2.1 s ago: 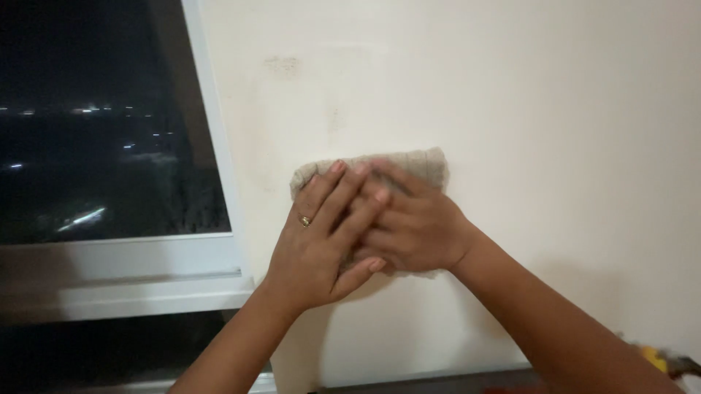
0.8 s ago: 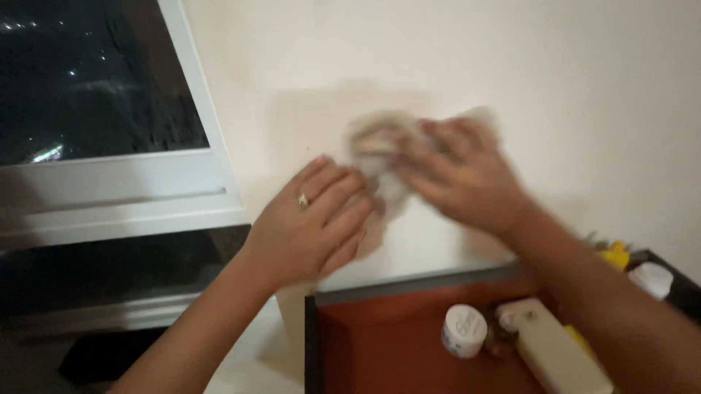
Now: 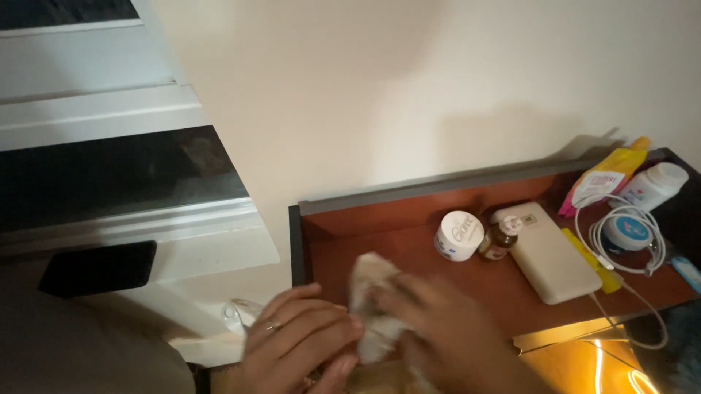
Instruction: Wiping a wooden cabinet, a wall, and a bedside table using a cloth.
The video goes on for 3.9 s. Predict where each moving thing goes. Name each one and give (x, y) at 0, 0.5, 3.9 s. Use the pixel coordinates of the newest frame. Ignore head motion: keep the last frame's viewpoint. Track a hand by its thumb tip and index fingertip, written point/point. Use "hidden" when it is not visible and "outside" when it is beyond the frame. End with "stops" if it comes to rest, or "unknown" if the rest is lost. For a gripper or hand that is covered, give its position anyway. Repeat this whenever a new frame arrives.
grey-beige cleaning cloth: (381, 310) (427, 319) outside
left hand: (362, 360)/(362, 337) (362, 360)/(361, 354) (408, 385)/(413, 362)
right hand: (404, 346)/(376, 293) (417, 362)/(395, 314) outside

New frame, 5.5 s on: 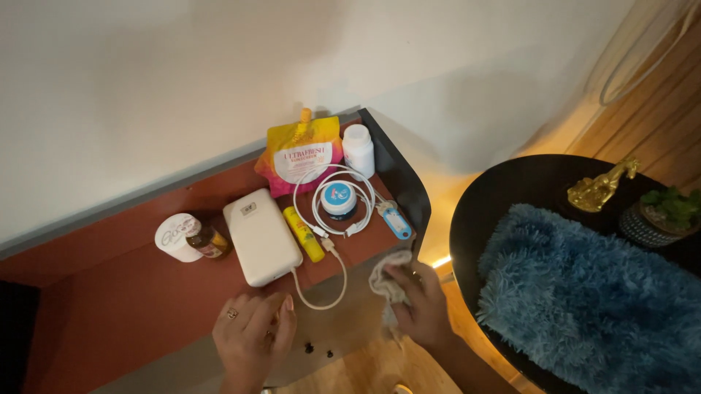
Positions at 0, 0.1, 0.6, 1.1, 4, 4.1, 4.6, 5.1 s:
grey-beige cleaning cloth: (391, 287) (388, 302) (423, 327) (475, 337) (405, 93) outside outside hidden
left hand: (284, 299)/(283, 297) (283, 301)/(283, 301) (261, 324)/(260, 324) outside (243, 155)/(262, 129) (245, 105)/(248, 59) outside unknown
right hand: (398, 305)/(390, 273) (391, 314)/(384, 296) (415, 312)/(415, 304) (473, 319)/(469, 321) (428, 82)/(432, 63) outside outside unknown

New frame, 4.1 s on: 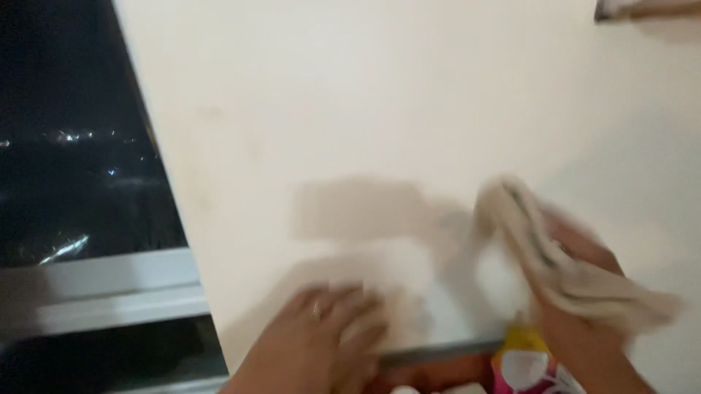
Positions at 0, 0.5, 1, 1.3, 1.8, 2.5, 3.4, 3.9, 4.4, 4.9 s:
grey-beige cleaning cloth: (559, 268) (422, 186) (464, 88) (433, 152) (429, 173) (423, 141) (406, 110) (456, 196) (525, 97) (537, 78)
left hand: (374, 363)/(383, 327) (396, 165)/(405, 123) (407, 166)/(397, 105) (410, 173)/(404, 109) (415, 195)/(405, 119) (392, 164)/(382, 114) (380, 145)/(369, 101) (376, 136)/(370, 97) stops
right hand: (481, 182)/(486, 168) (397, 218)/(388, 188) (417, 136)/(418, 64) (395, 219)/(392, 138) (402, 206)/(401, 151) (369, 188)/(371, 131) (366, 162)/(359, 106) (423, 257)/(408, 195) (467, 172)/(468, 90) (481, 139)/(479, 66)

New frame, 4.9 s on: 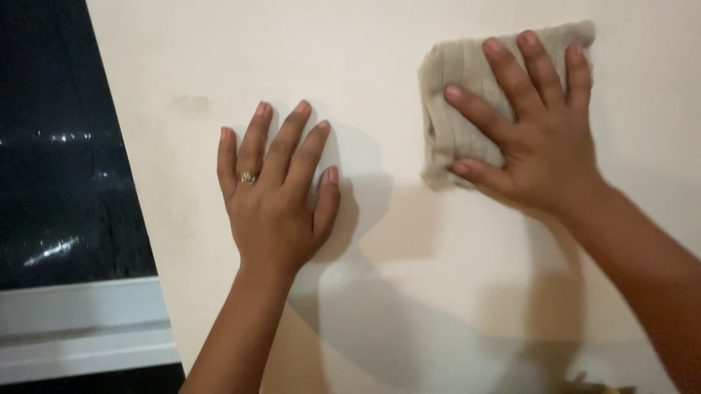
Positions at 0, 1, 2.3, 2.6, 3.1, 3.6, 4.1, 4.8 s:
grey-beige cleaning cloth: (504, 107) (395, 243) (598, 120) outside (517, 289) (517, 187) (564, 125) (560, 150)
left hand: (330, 161)/(322, 121) (347, 160)/(342, 117) (481, 167)/(463, 106) (454, 154)/(444, 90) (428, 155)/(414, 93) (423, 154)/(411, 90) (393, 227)/(385, 170) (314, 217)/(324, 166)
right hand: (449, 168)/(446, 92) (364, 288)/(347, 237) (573, 139)/(583, 88) outside (501, 334)/(480, 291) (462, 209)/(482, 150) (500, 165)/(525, 100) (497, 196)/(502, 122)

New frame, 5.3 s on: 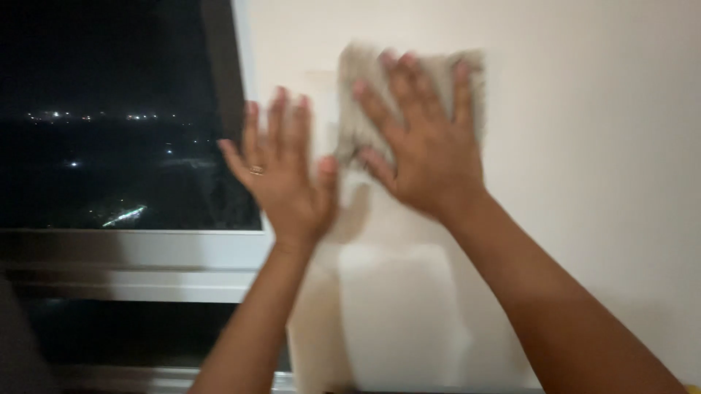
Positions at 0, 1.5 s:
grey-beige cleaning cloth: (407, 112) (348, 87)
left hand: (333, 151)/(305, 102) (264, 158)/(235, 106)
right hand: (358, 149)/(359, 87) (321, 138)/(313, 87)

